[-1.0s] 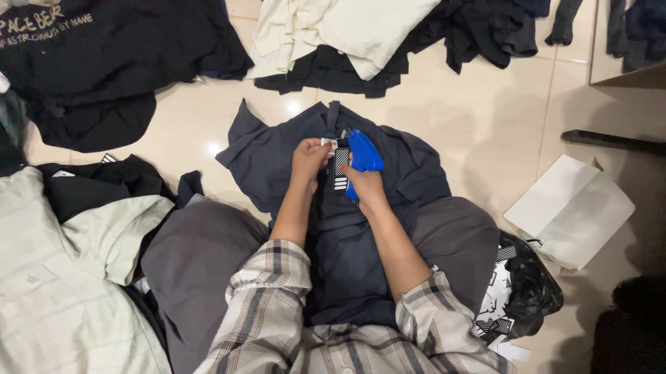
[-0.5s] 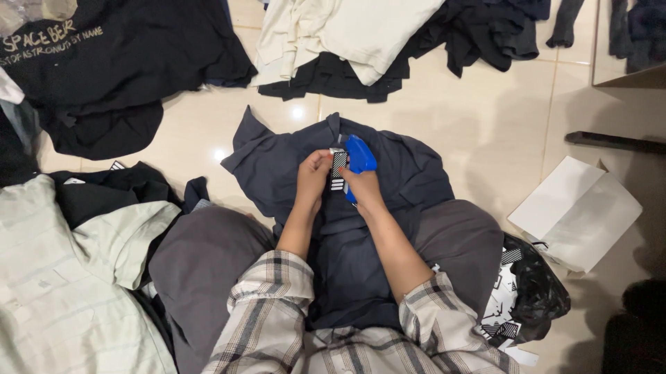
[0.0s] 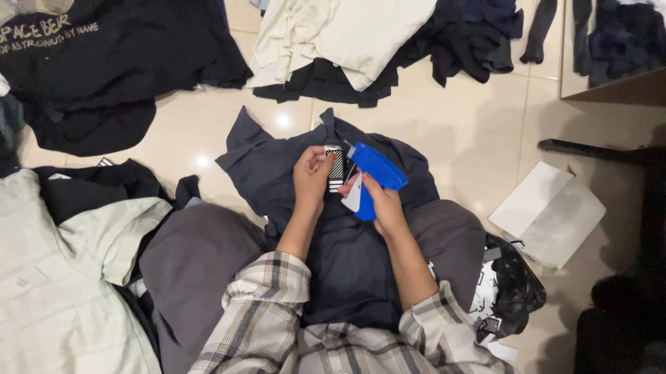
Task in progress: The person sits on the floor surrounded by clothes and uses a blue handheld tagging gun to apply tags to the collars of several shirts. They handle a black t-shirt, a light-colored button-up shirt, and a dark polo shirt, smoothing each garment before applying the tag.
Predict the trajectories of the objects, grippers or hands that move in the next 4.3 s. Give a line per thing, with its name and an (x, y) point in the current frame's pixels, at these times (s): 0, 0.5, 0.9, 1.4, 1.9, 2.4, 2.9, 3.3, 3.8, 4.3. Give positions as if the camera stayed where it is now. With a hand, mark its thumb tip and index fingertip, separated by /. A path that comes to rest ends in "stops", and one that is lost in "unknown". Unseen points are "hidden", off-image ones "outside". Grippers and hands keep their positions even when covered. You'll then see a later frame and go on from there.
blue tagging gun: (375, 172) (379, 201) (372, 220) (362, 213) (361, 214) (362, 216) (357, 217) (360, 223) (367, 222) (372, 224)
black and white striped hang tag: (335, 170) (338, 186) (333, 207) (331, 208) (331, 213) (330, 214) (329, 206) (324, 196) (319, 191) (313, 202)
dark navy polo shirt: (338, 215) (334, 224) (328, 232) (328, 234) (328, 236) (328, 237) (328, 233) (329, 229) (332, 225) (333, 220)
left hand: (333, 156)/(330, 149) (337, 171)/(335, 162) (335, 191)/(335, 185) (331, 192)/(334, 187) (330, 193)/(334, 185) (333, 195)/(336, 186) (324, 189)/(326, 179) (318, 180)/(318, 170) (315, 175)/(311, 165) (310, 192)/(303, 170)
right hand: (360, 172)/(354, 170) (363, 204)/(355, 199) (354, 224)/(349, 223) (344, 217)/(340, 225) (341, 218)/(338, 225) (343, 218)/(341, 236) (336, 224)/(331, 224) (342, 231)/(337, 230) (349, 229)/(346, 230) (354, 235)/(353, 231)

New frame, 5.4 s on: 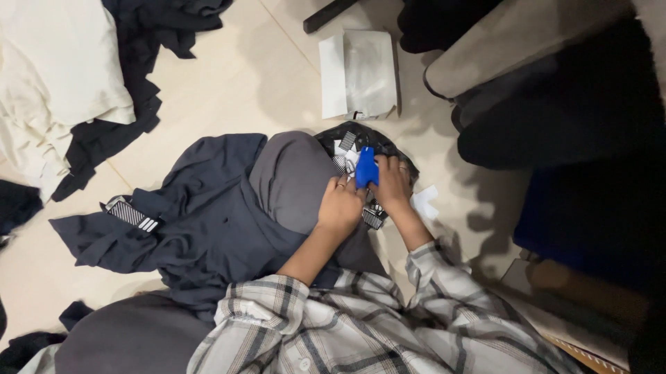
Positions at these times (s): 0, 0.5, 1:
blue tagging gun: (366, 168) (387, 166) (387, 166)
dark navy polo shirt: (203, 223) (203, 223) (218, 234)
left hand: (360, 195)/(361, 193) (283, 188)/(287, 176) (98, 220)/(74, 206)
right hand: (372, 184)/(377, 158) (323, 152)/(319, 120) (183, 178)/(165, 175)

